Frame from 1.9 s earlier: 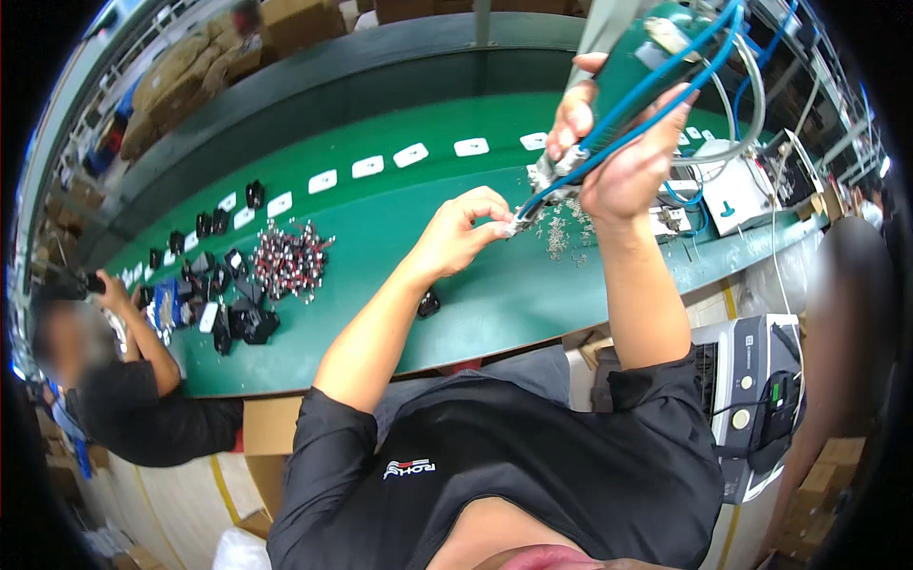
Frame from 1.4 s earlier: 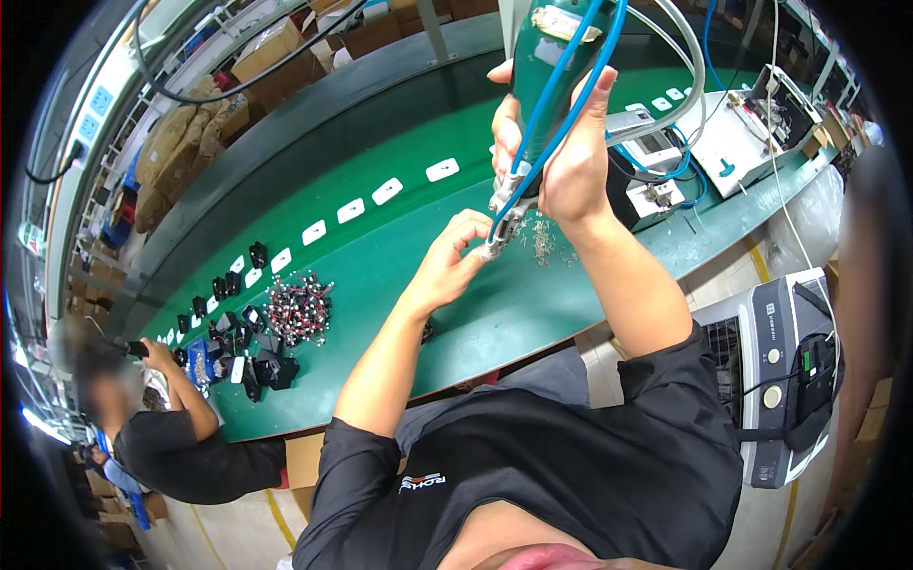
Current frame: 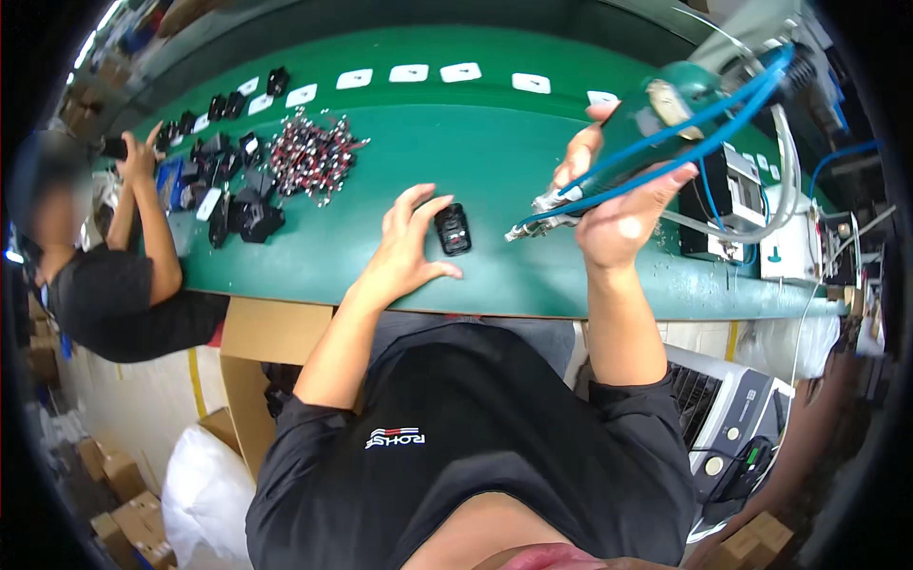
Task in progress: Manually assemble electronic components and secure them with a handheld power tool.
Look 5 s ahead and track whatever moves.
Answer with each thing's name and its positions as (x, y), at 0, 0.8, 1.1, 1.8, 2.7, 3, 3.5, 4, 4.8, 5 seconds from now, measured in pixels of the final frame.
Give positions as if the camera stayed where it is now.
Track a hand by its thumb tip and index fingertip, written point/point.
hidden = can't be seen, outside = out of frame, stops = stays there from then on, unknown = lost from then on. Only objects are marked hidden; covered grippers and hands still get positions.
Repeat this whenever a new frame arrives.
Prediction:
green power screwdriver with blue hoses: (649, 142) (609, 155) (574, 169) (552, 179) (608, 135) (552, 149) (538, 166) (531, 154) (671, 246) (661, 220)
black plastic housing: (452, 229) (462, 234) (457, 233) (457, 236) (460, 238) (459, 239) (460, 240) (459, 235) (342, 70) (340, 72)
left hand: (459, 278)/(449, 200) (472, 268)/(461, 231) (470, 268)/(453, 242) (472, 270)/(452, 247) (471, 269)/(457, 217) (473, 270)/(454, 215) (473, 271)/(455, 217) (472, 267)/(453, 210) (343, 93)/(348, 56) (342, 94)/(340, 52)
right hand: (706, 181)/(599, 102) (739, 207)/(564, 79) (709, 220)/(530, 89) (686, 231)/(511, 118) (777, 143)/(585, 56) (692, 153)/(492, 49) (671, 224)/(496, 98) (659, 192)/(490, 96) (705, 283)/(643, 210) (705, 256)/(637, 182)

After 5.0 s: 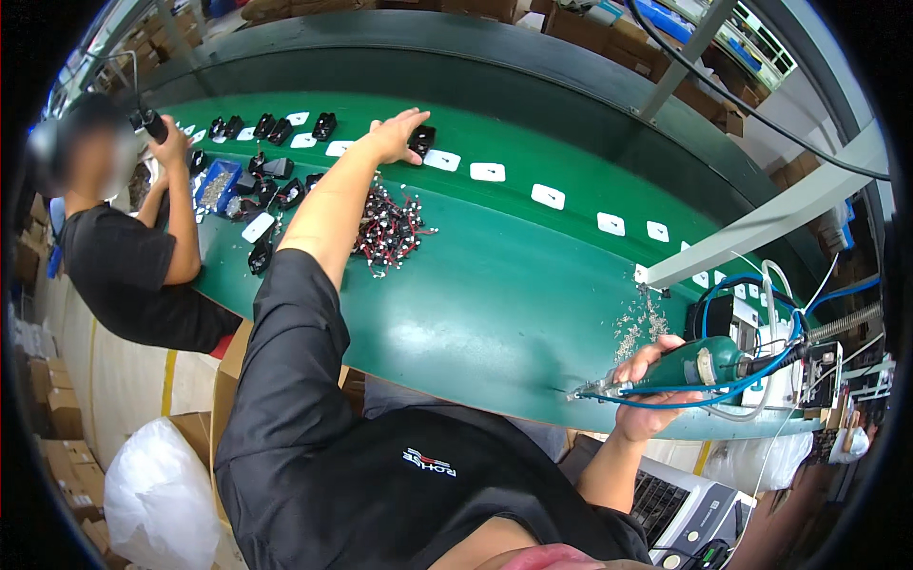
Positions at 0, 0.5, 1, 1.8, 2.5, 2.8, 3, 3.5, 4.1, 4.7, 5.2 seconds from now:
green power screwdriver with blue hoses: (678, 370) (729, 275) (729, 275) (729, 275) (729, 275) (729, 275) (729, 275) (729, 275) (682, 317) (620, 346) (616, 343)
black plastic housing: (422, 141) (395, 157) stops
black plastic housing: (318, 271) (318, 271) (344, 278) (477, 347) (499, 347) (500, 354) (500, 353) (501, 350) stops
small circuit board with wire: hidden hidden (398, 250) (528, 356) (504, 357) (501, 363) (499, 363) (498, 358) (501, 357) hidden hidden
left hand: (416, 161)/(425, 118) (322, 277)/(294, 240) (354, 293)/(339, 256) (462, 360)/(486, 325) (496, 372)/(511, 316) (493, 376)/(514, 322) (497, 378)/(513, 324) (500, 377)/(510, 326) (500, 375)/(497, 348) stops
right hand: (703, 402)/(664, 334) (697, 380)/(748, 359) (395, 247)/(398, 240) (528, 375)/(550, 353) (512, 365)/(517, 360) (507, 372)/(508, 365) (507, 373)/(506, 365) (537, 384)/(528, 359) (770, 368)/(703, 257) (692, 410)/(618, 291) (690, 400)/(612, 291)

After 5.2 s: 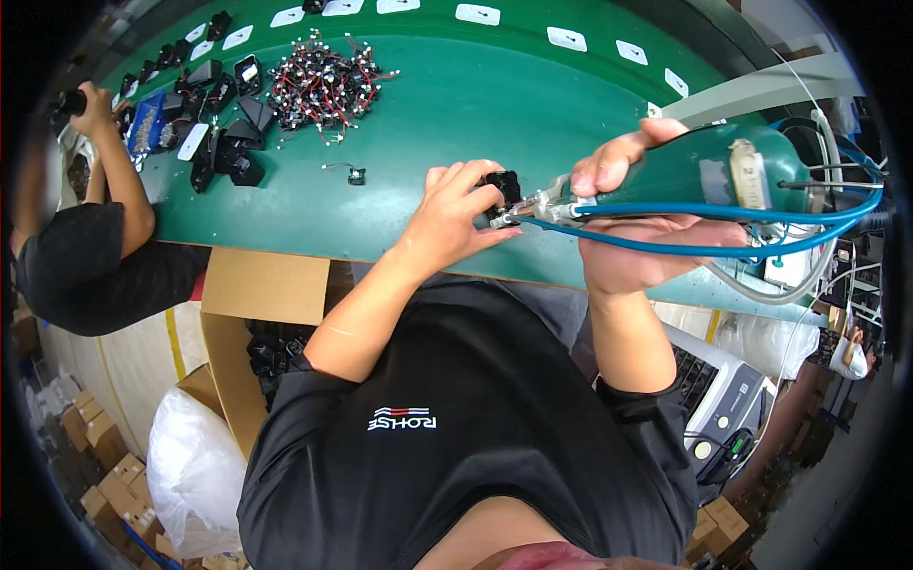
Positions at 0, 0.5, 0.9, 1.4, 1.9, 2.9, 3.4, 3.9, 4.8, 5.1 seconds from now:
green power screwdriver with blue hoses: (663, 177) (689, 175) (687, 171) (702, 179) (699, 171) (682, 175) (665, 173) (712, 148) (650, 148) (649, 148)
left hand: (508, 235)/(497, 208) (505, 231)/(500, 195) (505, 232)/(502, 191) (495, 222)/(498, 208) (489, 215)/(494, 208) (509, 231)/(494, 192) (508, 230)/(497, 192) (509, 235)/(505, 161) stops
right hand: (757, 265)/(648, 107) (784, 267)/(685, 96) (778, 267)/(671, 97) (791, 280)/(696, 91) (788, 264)/(689, 82) (764, 279)/(665, 105) (751, 249)/(645, 103) (813, 264)/(698, 58) (779, 246)/(637, 66) (779, 249)/(634, 60)

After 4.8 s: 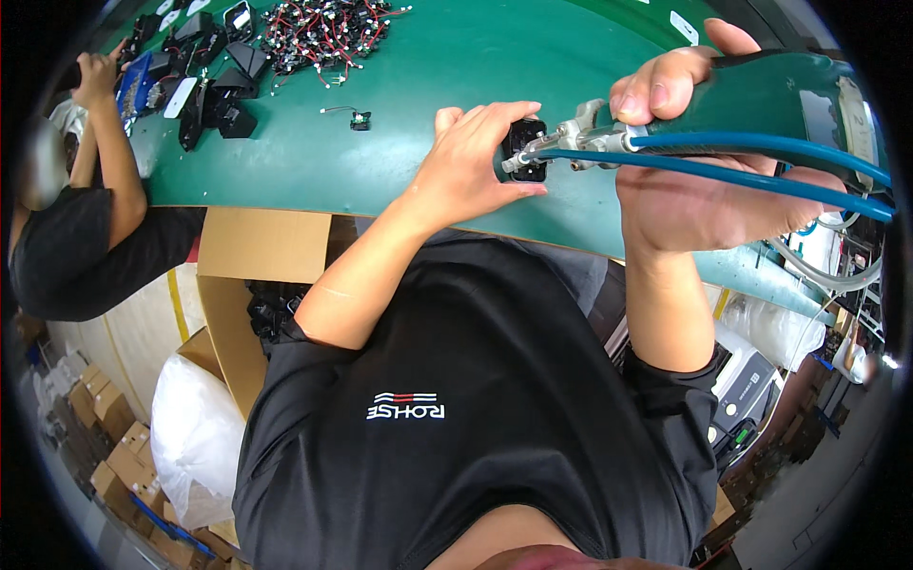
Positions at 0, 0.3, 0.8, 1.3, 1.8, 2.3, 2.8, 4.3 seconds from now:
green power screwdriver with blue hoses: (720, 114) (719, 114) (730, 100) (867, 238) hidden hidden hidden hidden
black plastic housing: (525, 151) (522, 150) (522, 147) outside outside stops
black plastic housing: (237, 123) (237, 123) (237, 123) (237, 123) (237, 123) (237, 123) (234, 136) (498, 196)
small circuit board with wire: (359, 121) (359, 121) (359, 121) (359, 121) (359, 121) (362, 116) (430, 147) (497, 214)
left hand: (534, 195)/(538, 109) (533, 194)/(536, 107) (535, 190)/(539, 99) outside outside (262, 147)/(218, 144) (262, 126)/(229, 122) (495, 219)/(513, 134)
right hand: (835, 255)/(720, 18) (834, 258)/(715, 11) (819, 219)/(687, 17) (858, 286)/(805, 140) unknown

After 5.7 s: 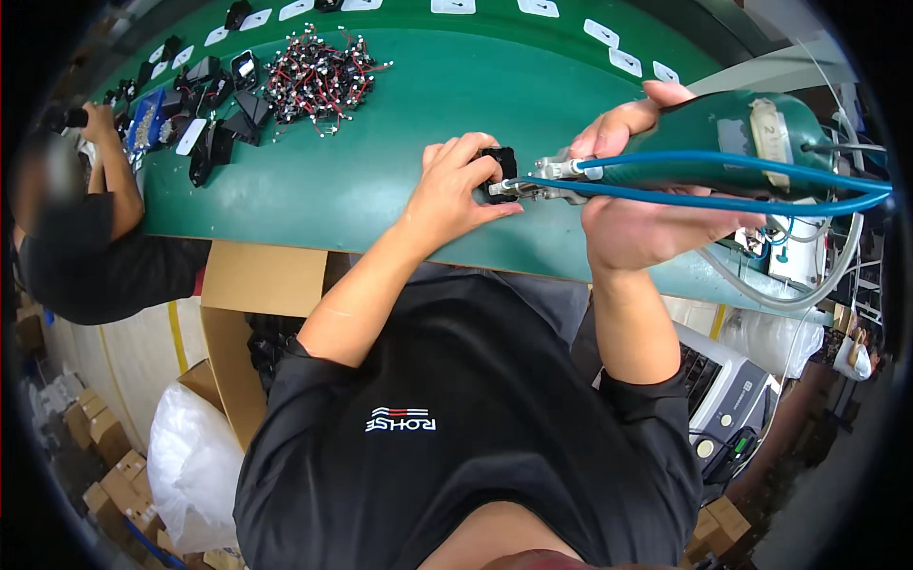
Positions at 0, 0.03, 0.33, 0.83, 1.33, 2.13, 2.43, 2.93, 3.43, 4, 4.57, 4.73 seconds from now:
green power screwdriver with blue hoses: (671, 150) (667, 148) (664, 146) (665, 143) (747, 139) (631, 116) (793, 138) (783, 190) hidden hidden hidden hidden
black plastic housing: (498, 174) (496, 174) (496, 176) (497, 174) (497, 175) (493, 178) (478, 152) outside (330, 2) stops
black plastic housing: hidden hidden hidden hidden hidden hidden (240, 131) (240, 131) (240, 131) (246, 128) (342, 206) (397, 222)
small circuit board with wire: hidden hidden hidden hidden hidden hidden hidden hidden hidden (360, 93) (433, 133) (519, 166)
left hand: (510, 213)/(498, 173) (510, 213)/(499, 173) (509, 214)/(501, 174) (513, 212)/(492, 183) (510, 211)/(495, 160) (510, 212)/(498, 152) (496, 189)/(495, 111) (378, 12)/outside (246, 158)/(209, 135) (281, 138)/(236, 99) (385, 223)/(333, 157) (431, 250)/(391, 169)
right hand: (767, 257)/(651, 75) (760, 255)/(646, 77) (757, 254)/(643, 79) (753, 253)/(642, 79) (835, 295)/(747, 48) (730, 197)/(600, 64) (864, 259)/(801, 49) (815, 249)/(757, 132) (372, 130)/(354, 113) (367, 72)/(364, 79) (454, 118)/(455, 127) (519, 159)/(519, 160)

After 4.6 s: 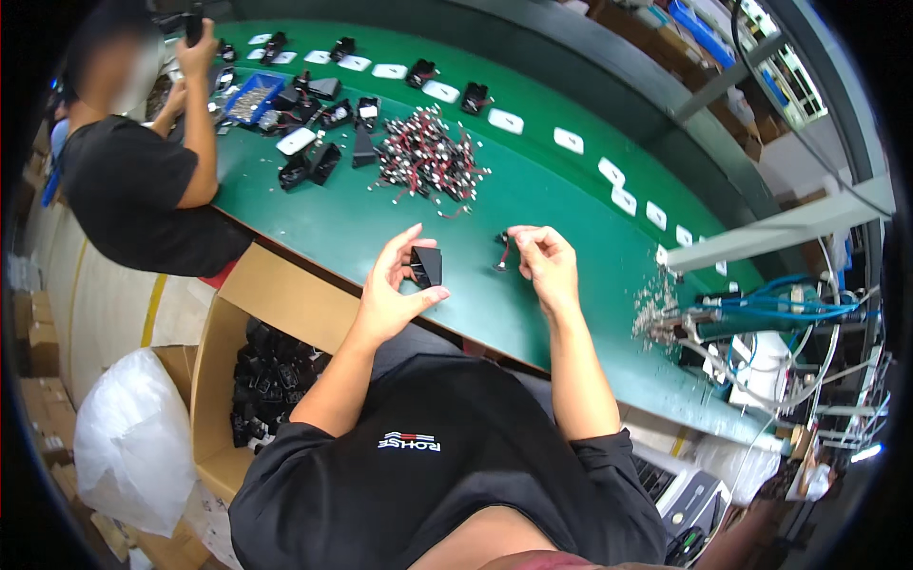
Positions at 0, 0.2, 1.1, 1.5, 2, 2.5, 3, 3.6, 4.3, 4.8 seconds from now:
green power screwdriver with blue hoses: (749, 313) (749, 313) (749, 313) (749, 313) (749, 313) (749, 313) (746, 290) (660, 314) (722, 315) (658, 291)
black plastic housing: (425, 266) (462, 296) (531, 313) (531, 320) (526, 323) (531, 311) stops
small circuit board with wire: (504, 238) (556, 282) stops
small circuit board with wire: hidden hidden (557, 306) (528, 331) (521, 335) (521, 321) (521, 318) hidden hidden hidden
left hand: (445, 294)/(421, 225) (471, 328)/(463, 253) (521, 351)/(545, 286) (519, 346)/(544, 290) (519, 345)/(543, 301) (524, 346)/(542, 291) (526, 343)/(520, 310) (527, 341)/(518, 311) (526, 343)/(531, 294) (529, 345)/(535, 290)
right hand: (520, 231)/(517, 238) (554, 277)/(553, 278) (562, 316)/(563, 308) (533, 343)/(537, 336) (530, 343)/(534, 336) (615, 314)/(633, 286) (801, 324)/(767, 244) (710, 371)/(659, 261) (773, 386)/(740, 250) (711, 344)/(651, 239)

